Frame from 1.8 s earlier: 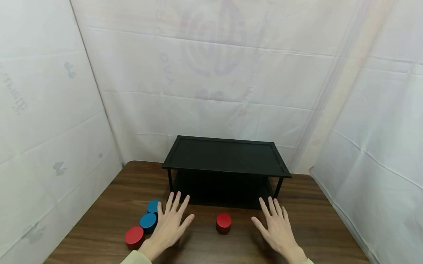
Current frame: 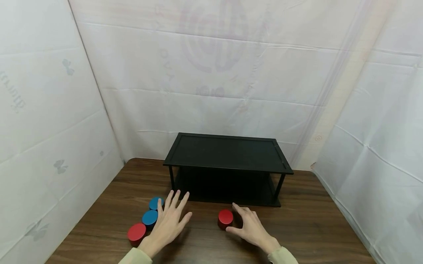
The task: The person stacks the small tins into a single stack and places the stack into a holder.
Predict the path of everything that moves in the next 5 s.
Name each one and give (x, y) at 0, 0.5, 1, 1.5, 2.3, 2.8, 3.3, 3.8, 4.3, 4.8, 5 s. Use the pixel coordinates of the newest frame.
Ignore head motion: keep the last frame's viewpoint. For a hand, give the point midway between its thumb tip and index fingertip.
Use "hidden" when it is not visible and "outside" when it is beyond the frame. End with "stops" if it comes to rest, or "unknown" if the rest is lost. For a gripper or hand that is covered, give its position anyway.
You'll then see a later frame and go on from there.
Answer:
left hand: (185, 203) (184, 203) (182, 203) (178, 203) (165, 210) (156, 215) (150, 219) (145, 225) (141, 231) (139, 235) (136, 236)

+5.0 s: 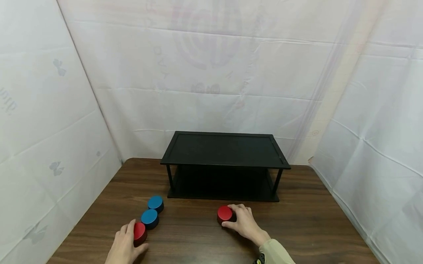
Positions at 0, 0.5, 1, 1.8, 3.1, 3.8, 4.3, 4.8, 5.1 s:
round red tin: (139, 232) (139, 233) (139, 233) (140, 233) (150, 230) (160, 224) (169, 220) (176, 217) (180, 214)
left hand: (136, 236) (133, 236) (132, 236) (134, 236) (145, 231) (155, 225) (164, 221) (171, 218) (174, 215)

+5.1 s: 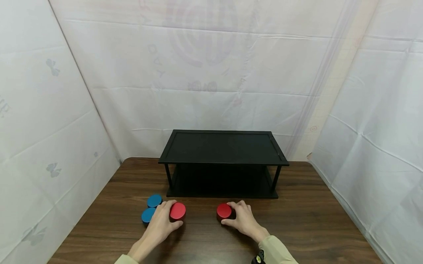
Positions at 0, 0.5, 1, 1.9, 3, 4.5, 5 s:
round red tin: (178, 213) (184, 211) (188, 209) (195, 208) (203, 207) (212, 206) (216, 206)
left hand: (173, 214) (181, 212) (184, 211) (192, 209) (199, 207) (209, 207) (212, 207)

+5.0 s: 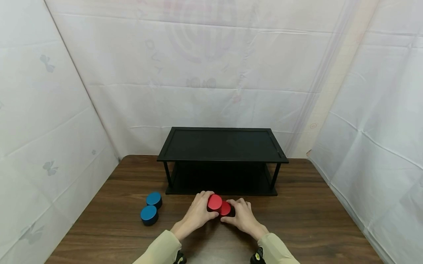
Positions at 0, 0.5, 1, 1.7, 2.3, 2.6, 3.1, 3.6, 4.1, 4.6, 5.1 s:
round red tin: (215, 204) (218, 203) (221, 203) stops
left hand: (211, 205) (215, 204) (216, 204) (219, 204) (220, 204) (220, 205) (220, 205) (220, 205) (215, 205) (210, 204) (203, 205)

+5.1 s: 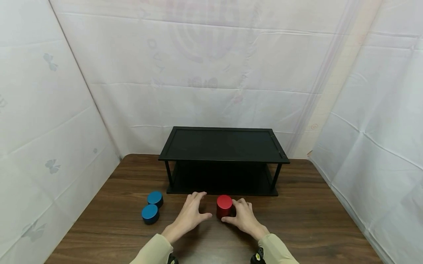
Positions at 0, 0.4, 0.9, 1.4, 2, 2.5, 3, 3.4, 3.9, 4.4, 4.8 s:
left hand: (204, 204) (200, 204) (195, 202) (189, 199) (179, 198) (170, 198) (164, 199) (158, 201) (155, 202) (151, 203) (148, 208)

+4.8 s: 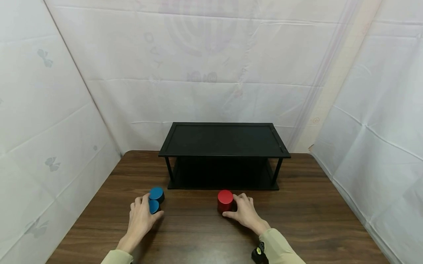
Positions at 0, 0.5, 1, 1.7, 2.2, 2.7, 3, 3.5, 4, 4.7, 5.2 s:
round blue tin: (153, 208) (154, 208) (154, 208) (155, 209) (156, 209) (158, 209) (160, 208) (166, 204) (174, 200) (180, 197) (185, 194)
left hand: (149, 204) (147, 207) (147, 208) (147, 209) (149, 208) (152, 208) (153, 207) (159, 203) (168, 199) (175, 195) (181, 193)

